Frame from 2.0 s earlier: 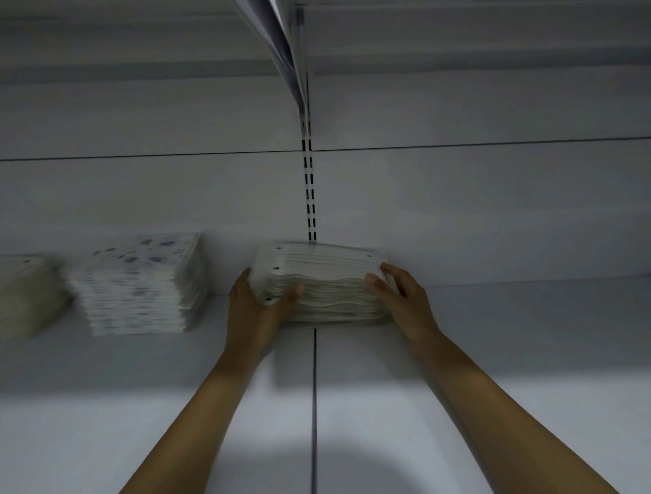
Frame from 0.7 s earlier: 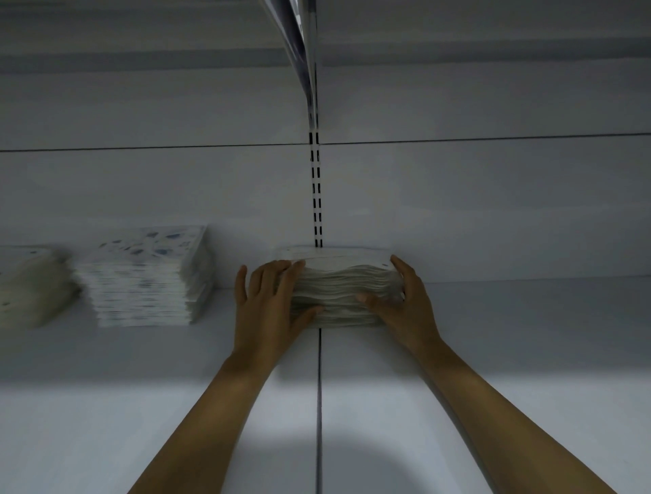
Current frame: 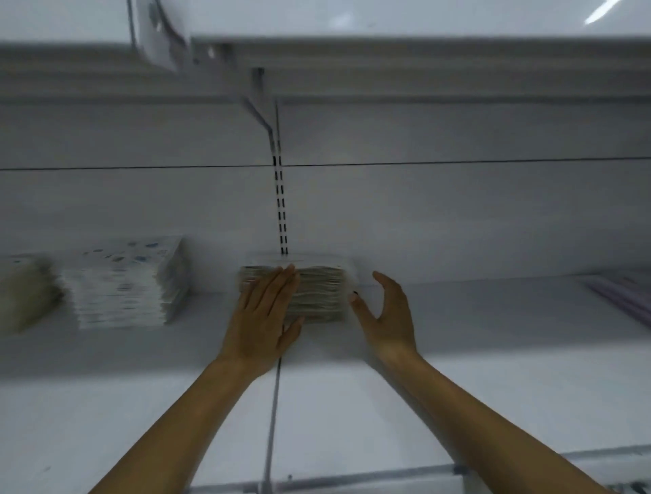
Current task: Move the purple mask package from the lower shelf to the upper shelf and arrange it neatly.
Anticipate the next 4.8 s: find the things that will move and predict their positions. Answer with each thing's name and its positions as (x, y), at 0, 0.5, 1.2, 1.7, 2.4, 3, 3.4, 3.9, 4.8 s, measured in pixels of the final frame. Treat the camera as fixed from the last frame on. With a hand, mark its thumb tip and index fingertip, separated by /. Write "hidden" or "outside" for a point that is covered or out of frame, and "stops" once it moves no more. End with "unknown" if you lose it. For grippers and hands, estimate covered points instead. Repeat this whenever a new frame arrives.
thin bundle of purple mask packages: hidden hidden hidden hidden outside outside (622, 280) (635, 268) (611, 301)
left hand: (305, 314)/(298, 272) outside/(627, 346) outside outside/(623, 294) outside/(633, 296) outside/(626, 295) (609, 271)/(600, 260) outside/(618, 258) (552, 310)/(544, 312)
right hand: (356, 295)/(377, 270) outside outside outside outside outside outside outside outside

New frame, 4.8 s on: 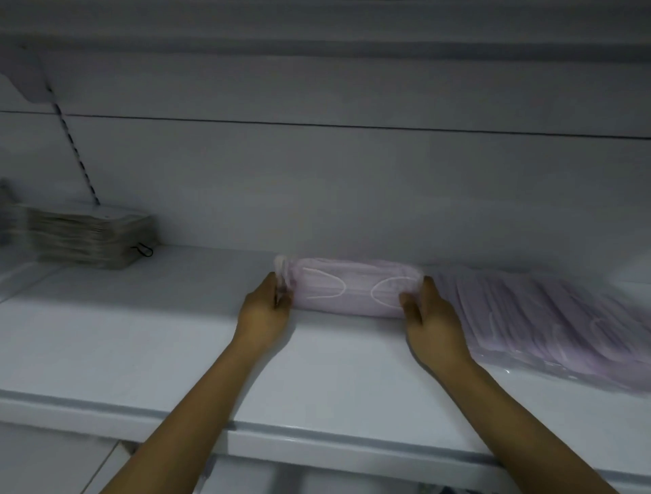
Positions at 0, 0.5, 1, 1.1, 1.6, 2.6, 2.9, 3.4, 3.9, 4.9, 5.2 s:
thin bundle of purple mask packages: (351, 286) (358, 285) (362, 276) (356, 276) (231, 259) (204, 219) (243, 252) (243, 262) stops
left hand: (285, 286)/(281, 287) (286, 297)/(296, 297) (312, 299)/(304, 285) (305, 295)/(298, 285) (166, 295)/(150, 254) (130, 233)/(140, 215) (191, 264)/(198, 247) (200, 277)/(200, 255) (192, 279)/(199, 255) (575, 378)/(568, 332) outside
right hand: (404, 292)/(412, 297) (409, 288)/(442, 246) (406, 292)/(405, 282) (388, 303)/(400, 279) (260, 291)/(257, 253) (219, 227)/(229, 218) (253, 261)/(266, 251) (263, 248)/(275, 246) (251, 269)/(265, 256) (636, 419)/outside outside

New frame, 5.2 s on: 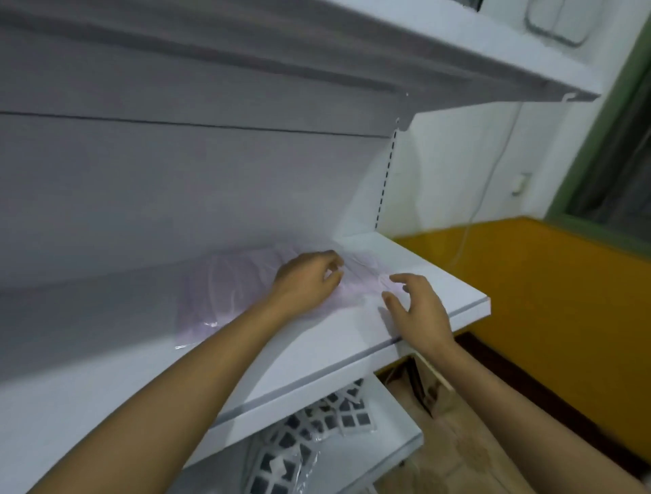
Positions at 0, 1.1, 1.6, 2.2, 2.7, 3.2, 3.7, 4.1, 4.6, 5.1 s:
bundle of purple mask packages: (358, 277) (323, 269) (327, 261) (332, 264) (355, 239) (364, 239) (373, 245) (370, 239) (363, 244) (376, 270)
left hand: (337, 272)/(340, 264) (300, 245)/(289, 243) (291, 227)/(285, 238) (342, 246)/(328, 264) (351, 250)/(337, 231) (378, 248)/(353, 234) (376, 240)/(363, 239) (350, 236)/(348, 236) (347, 247)/(339, 245) (382, 245)/(372, 244)
right hand: (383, 292)/(388, 276) (347, 309)/(328, 255) (346, 265)/(362, 279) (353, 261)/(334, 261) (364, 244)/(366, 234) (376, 237)/(370, 226) (387, 238)/(392, 258) (401, 231)/(397, 235) (404, 224)/(410, 235) (359, 237)/(357, 213)

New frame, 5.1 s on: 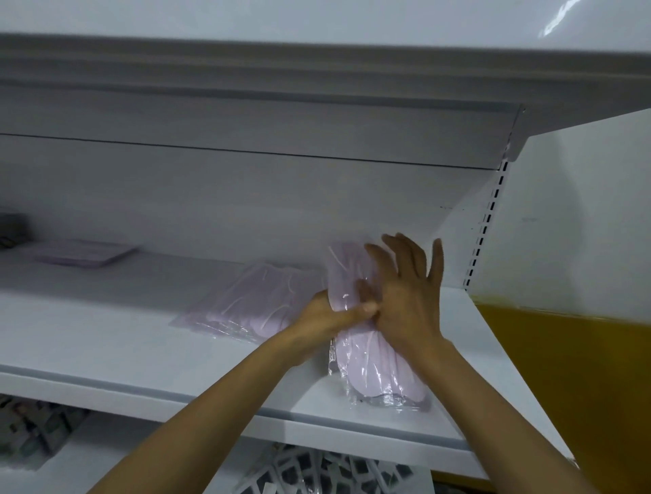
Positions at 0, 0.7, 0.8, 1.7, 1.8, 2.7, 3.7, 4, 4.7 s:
bundle of purple mask packages: (366, 328) (375, 284) (390, 303) (396, 334) (397, 334) (396, 324) outside outside (72, 252)
left hand: (372, 298)/(373, 294) (341, 273)/(330, 257) (335, 286)/(321, 269) (358, 336)/(342, 300) (361, 338)/(341, 298) (353, 328)/(334, 297) outside outside outside
right hand: (360, 281)/(370, 253) (414, 311)/(418, 295) (427, 321)/(433, 302) (439, 342)/(454, 314) (438, 342)/(451, 314) (439, 336)/(447, 318) outside outside (53, 242)/(68, 235)

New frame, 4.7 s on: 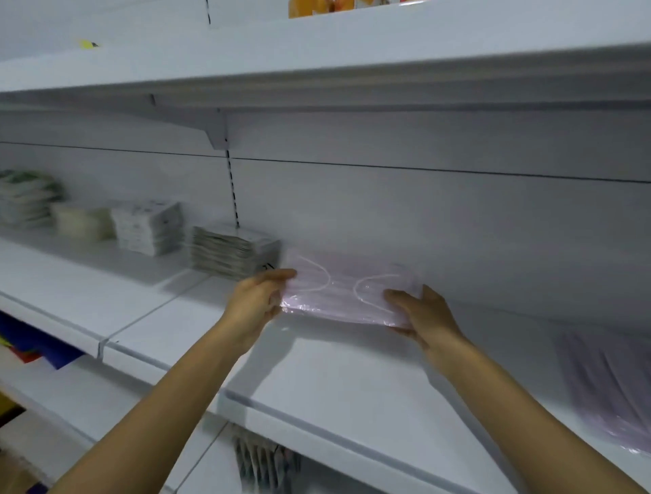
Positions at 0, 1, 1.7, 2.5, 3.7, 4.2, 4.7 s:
left hand: (287, 279)/(296, 270) (324, 287)/(309, 263) (320, 285)/(317, 260) (486, 331)/(494, 308) outside outside outside
right hand: (385, 289)/(390, 280) (347, 289)/(394, 274) (355, 297)/(393, 278) (506, 318)/(503, 320) outside outside outside

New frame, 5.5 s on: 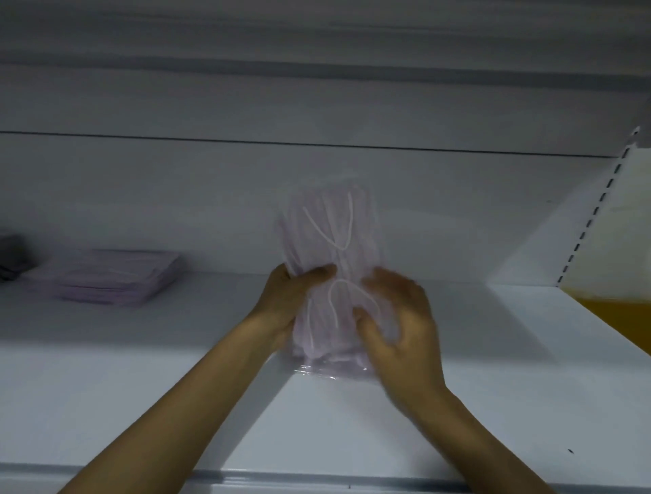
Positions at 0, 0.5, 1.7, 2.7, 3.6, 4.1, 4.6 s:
bundle of purple mask packages: (334, 273) (165, 254) (187, 303) (123, 250) (100, 261) stops
left hand: (334, 274)/(330, 272) (182, 241)/(188, 239) (156, 308)/(124, 266) (64, 246)/(33, 209) (68, 284)/(66, 251) (63, 276)/(67, 252) (58, 271)/(51, 237)
right hand: (356, 308)/(358, 278) (217, 277)/(242, 265) (233, 296)/(252, 288) (176, 250)/(190, 253) (103, 291)/(173, 255) (114, 284)/(177, 250) (136, 268)/(182, 251)

